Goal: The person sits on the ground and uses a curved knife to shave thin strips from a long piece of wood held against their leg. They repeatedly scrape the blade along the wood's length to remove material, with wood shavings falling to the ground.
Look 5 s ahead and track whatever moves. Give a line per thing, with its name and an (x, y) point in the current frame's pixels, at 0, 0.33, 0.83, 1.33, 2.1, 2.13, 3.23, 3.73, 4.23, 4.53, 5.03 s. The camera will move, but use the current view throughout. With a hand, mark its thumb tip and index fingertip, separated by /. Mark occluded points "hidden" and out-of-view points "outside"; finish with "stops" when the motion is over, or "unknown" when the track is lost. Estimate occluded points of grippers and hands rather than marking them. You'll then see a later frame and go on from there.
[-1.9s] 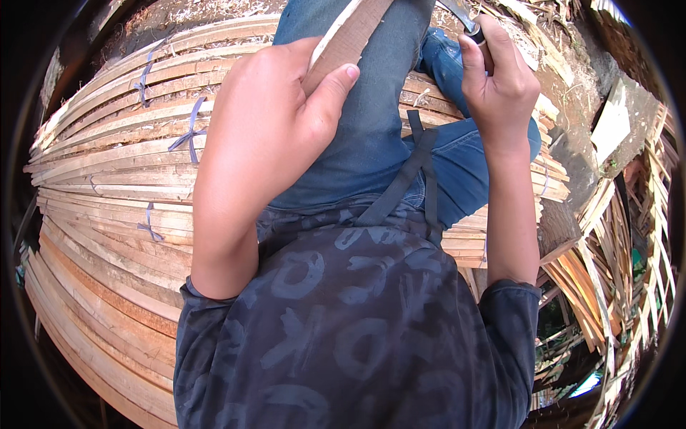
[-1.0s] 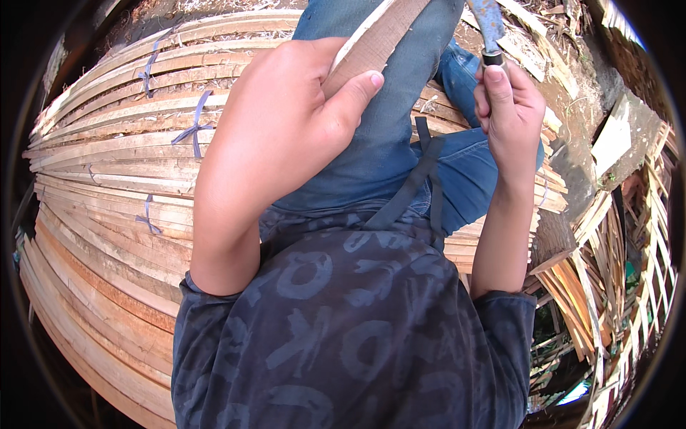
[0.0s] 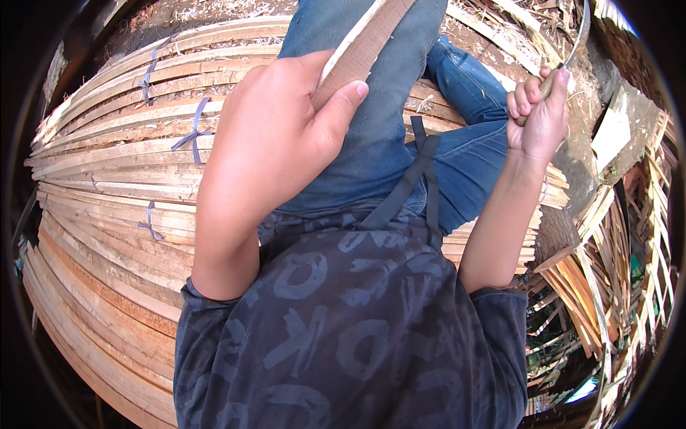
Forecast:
long shaped wooden slat: (367, 43) (365, 50) (380, 40) (372, 57) (353, 67) (356, 64) (378, 57) (378, 53) (384, 46) (382, 40) (380, 42)
curved knife with wooden handle: (579, 39) (432, 53) (553, 30) (436, 41) (455, 35) (456, 32) (487, 29) (494, 21) (514, 14) (514, 4) (504, 14)
left hand: (361, 87)/(338, 95) (364, 88)/(345, 91) (361, 90)/(340, 96) (348, 108)/(341, 106) (334, 114)/(325, 112) (337, 111)/(328, 109) (347, 101)/(337, 78) (349, 98)/(337, 75) (350, 98)/(345, 70) (352, 92)/(345, 65) (352, 92)/(346, 66)
right hand: (561, 70)/(534, 71) (470, 86)/(455, 111) (540, 63)/(516, 72) (448, 96)/(459, 81) (456, 76)/(473, 71) (454, 75)/(471, 73) (498, 72)/(513, 73) (499, 58)/(519, 62) (518, 46)/(533, 54) (516, 37)/(530, 43) (505, 67)/(518, 53)

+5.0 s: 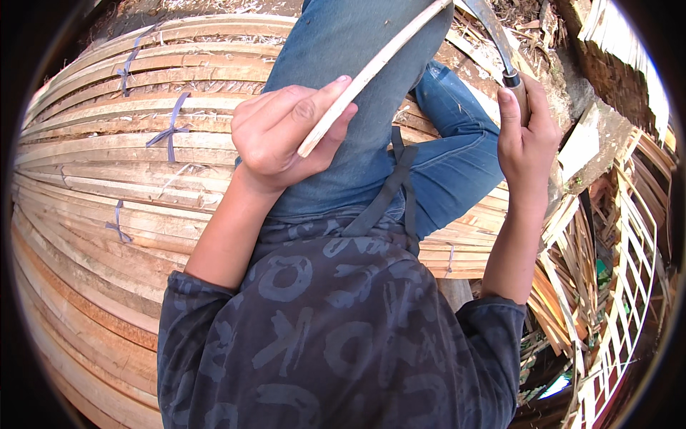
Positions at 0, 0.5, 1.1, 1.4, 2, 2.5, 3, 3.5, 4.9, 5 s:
long shaped wooden slat: (386, 56) (376, 60) (391, 45) (385, 50) (418, 32) (387, 41) (398, 40) (392, 48) outside outside
curved knife with wooden handle: (499, 41) (465, 42) (503, 25) (509, 31) (550, 18) (428, 48) (501, 22) (504, 105) (413, 66) (414, 66)
left hand: (350, 101)/(351, 76) (345, 101)/(347, 75) (354, 95)/(356, 71) (351, 97)/(349, 75) (352, 97)/(354, 76) (349, 95)/(328, 98) (357, 96)/(329, 105) (355, 101)/(331, 104) (336, 85)/(283, 64) (335, 80)/(281, 63)
right hand: (493, 89)/(506, 76) (480, 82)/(497, 69) (502, 58)/(514, 58) (502, 63)/(516, 61) (550, 56)/(553, 60) (428, 102)/(442, 93) (503, 61)/(506, 71) (492, 129)/(479, 132) (410, 107)/(406, 107) (410, 109)/(408, 102)

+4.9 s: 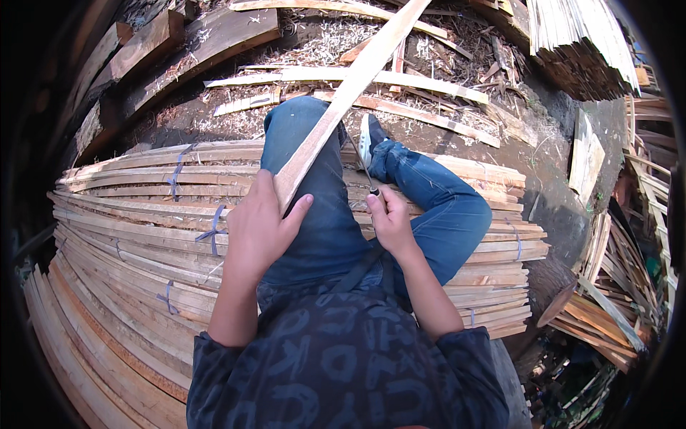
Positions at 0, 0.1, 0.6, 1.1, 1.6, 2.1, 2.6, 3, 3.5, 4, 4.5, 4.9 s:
long shaped wooden slat: (356, 82) (355, 81) (353, 91) (343, 101) (350, 99) (358, 97) (357, 100) (352, 108) (349, 104) (357, 102) (351, 118) (353, 137)
curved knife with wooden handle: (363, 167) (364, 167) (348, 156) (396, 129) (365, 134) (440, 105) (352, 149) (385, 131) (382, 122) (394, 124) (379, 166) (350, 180)
left hand: (300, 197)/(270, 189) (300, 194)/(270, 188) (283, 201)/(269, 184) (286, 202)/(271, 186) (293, 201)/(276, 185) (292, 202)/(276, 180) (293, 200)/(277, 178) (297, 198)/(281, 177) (302, 196)/(284, 174) (302, 196)/(283, 172) (282, 207)/(273, 186) (275, 232)/(269, 213)
right hand: (367, 198)/(369, 199) (367, 199)/(369, 195) (361, 177)/(382, 177) (403, 151)/(424, 158) (374, 162)/(395, 165) (443, 133)/(459, 143) (366, 177)/(381, 170) (395, 158)/(412, 158) (391, 150)/(406, 147) (400, 155)/(414, 156) (381, 199)/(392, 194) (364, 210)/(375, 196)

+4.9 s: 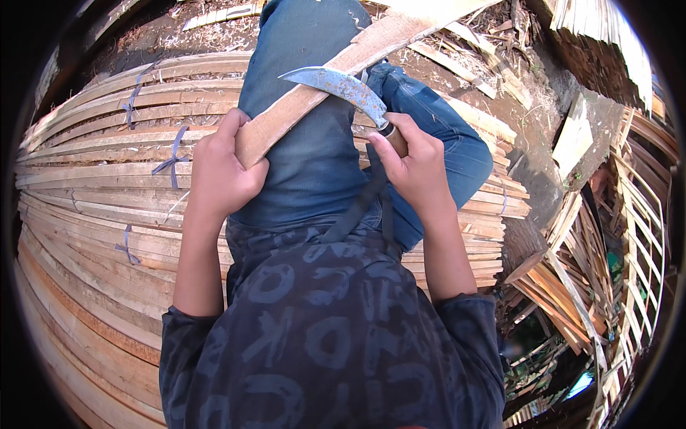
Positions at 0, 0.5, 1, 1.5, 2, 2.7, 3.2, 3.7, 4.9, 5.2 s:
long shaped wooden slat: (373, 45) (366, 46) (355, 61) (322, 85) (362, 67) (315, 86) (324, 84) (309, 82) (338, 78) (323, 80)
curved knife with wooden handle: (359, 95) (477, 75) (379, 84) (394, 82) (470, 76) (404, 80) (466, 77) (443, 83) (447, 66) (440, 78)
left hand: (252, 158)/(246, 132) (253, 150)/(246, 127) (258, 142)/(253, 112) (262, 143)/(256, 115) (265, 139)/(257, 111) (265, 138)/(258, 112) (268, 140)/(261, 111) (261, 137)/(250, 112) (276, 137)/(262, 114) (268, 135)/(257, 111)
right hand: (373, 135)/(388, 120) (466, 115)/(470, 116) (381, 124)/(399, 128) (395, 111)/(423, 118) (464, 104)/(474, 125) (402, 107)/(426, 119) (459, 102)/(471, 120) (437, 113)/(433, 135) (433, 86)/(447, 105) (439, 105)/(428, 122)

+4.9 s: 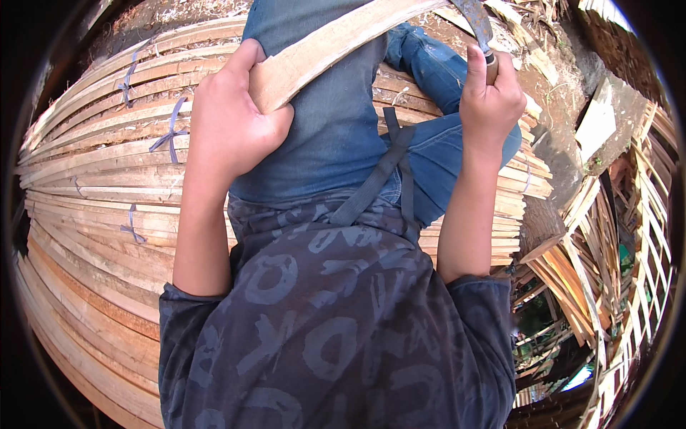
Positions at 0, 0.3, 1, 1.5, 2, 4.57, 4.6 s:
long shaped wooden slat: (349, 31) (331, 33) (323, 38) (323, 35) (316, 35) outside outside
curved knife with wooden handle: (480, 26) (475, 36) (431, 48) (481, 35) (560, 62) (583, 86) (586, 93)
left hand: (274, 102)/(258, 75) (265, 100)/(252, 73) (265, 98)/(250, 71) (265, 95)/(251, 68) (262, 98)/(247, 71) (331, 83)/(274, 69) (334, 81)/(277, 66)
right hand: (464, 46)/(479, 69) (473, 67)/(459, 87) (436, 93)/(425, 96) (474, 65)/(464, 84) (523, 88)/(508, 91) (568, 96)/(563, 98) (567, 100)/(561, 101)

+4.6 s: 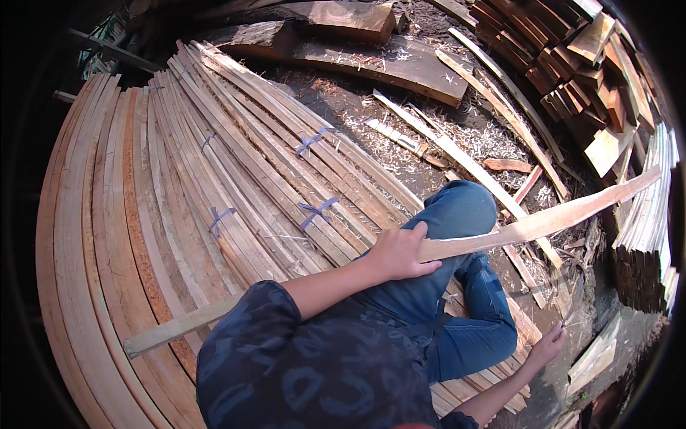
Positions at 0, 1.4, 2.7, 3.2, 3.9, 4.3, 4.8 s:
long shaped wooden slat: (538, 224) (543, 215) (547, 200) (541, 193) (545, 212) (539, 220) (536, 218)
curved knife with wooden handle: (569, 308) (497, 260) (573, 283) (531, 232) (601, 266) (495, 249) (525, 301)
left hand: (436, 265)/(417, 240) (436, 262)/(415, 240) (433, 246)/(411, 227) (438, 245)/(415, 226) (444, 253)/(421, 233) stops
right hand: (553, 314)/(551, 316) (496, 283)/(502, 288) (562, 295)/(555, 305) (530, 247)/(543, 254) (585, 284)/(578, 298) (500, 269)/(507, 281) (514, 312)/(504, 322)

